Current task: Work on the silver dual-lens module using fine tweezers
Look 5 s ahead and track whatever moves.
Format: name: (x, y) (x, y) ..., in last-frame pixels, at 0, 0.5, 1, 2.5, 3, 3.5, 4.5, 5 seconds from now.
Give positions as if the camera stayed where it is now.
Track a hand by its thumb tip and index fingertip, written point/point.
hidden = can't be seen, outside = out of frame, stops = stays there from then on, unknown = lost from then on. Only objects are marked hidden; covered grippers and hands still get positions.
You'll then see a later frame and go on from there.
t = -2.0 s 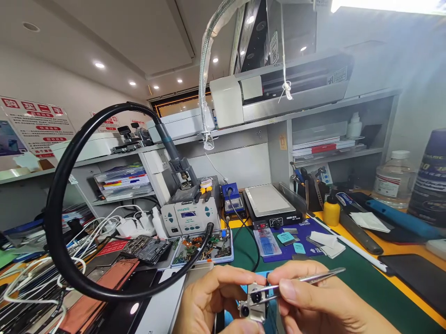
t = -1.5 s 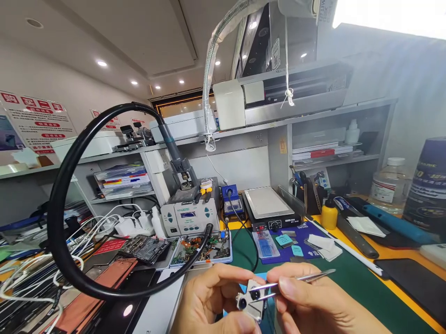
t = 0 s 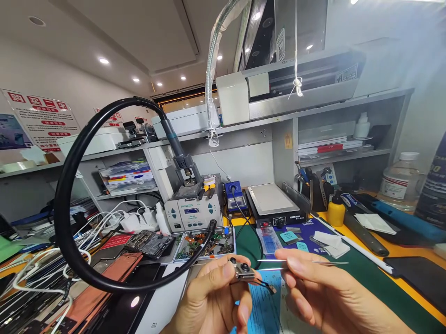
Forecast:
silver dual-lens camera module: (243, 272) (251, 287) (255, 288) (248, 282) (242, 280) (236, 278) (268, 285) (274, 308)
fine steel tweezers: (301, 264) (302, 276) (303, 279) (299, 279) (297, 276) (296, 273) (314, 277) (316, 279)
left hand: (232, 261)/(251, 265) (242, 279)/(261, 275) (243, 281)/(265, 279) (254, 294)/(244, 267) unknown
right hand: (280, 258)/(277, 254) (284, 274)/(274, 271) stops

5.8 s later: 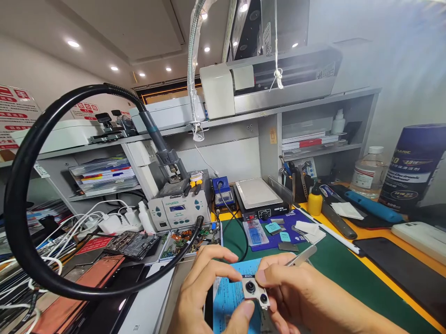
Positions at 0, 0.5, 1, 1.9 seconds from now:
silver dual-lens camera module: (255, 291) (253, 294) (240, 278) (236, 277)
fine steel tweezers: (293, 263) (293, 265) (313, 247) (280, 256)
left hand: (236, 297)/(239, 284) (245, 305)/(245, 289) (236, 286)/(231, 279) (240, 283)/(232, 283)
right hand: (257, 275)/(267, 296) (254, 275)/(268, 295) (272, 242)/(264, 251) (265, 258)/(259, 263)

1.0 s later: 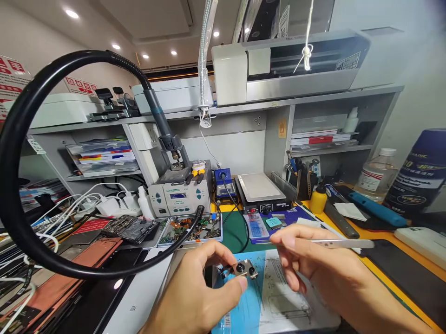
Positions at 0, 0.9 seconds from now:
fine steel tweezers: (328, 244) (289, 251)
right hand: (282, 235)/(272, 244) (272, 251)/(266, 256)

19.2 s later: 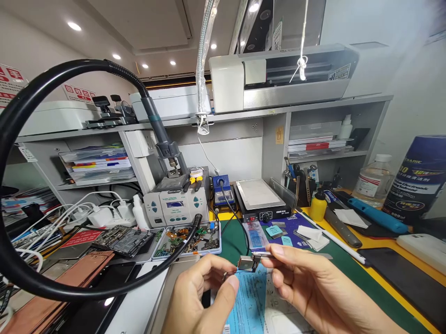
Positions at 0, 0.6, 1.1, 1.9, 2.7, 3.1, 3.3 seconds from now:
left hand: (238, 274)/(237, 278) (233, 268)/(240, 269) (239, 276)/(239, 266) (240, 266)/(239, 266) (236, 260)/(235, 259) (232, 263)/(233, 256) (231, 263)/(233, 255)
right hand: (267, 251)/(267, 247) (272, 248)/(273, 244) (276, 244)/(273, 244) (280, 244)/(275, 256) (279, 243)/(277, 257) (283, 250)/(277, 258) (282, 254)/(276, 256)

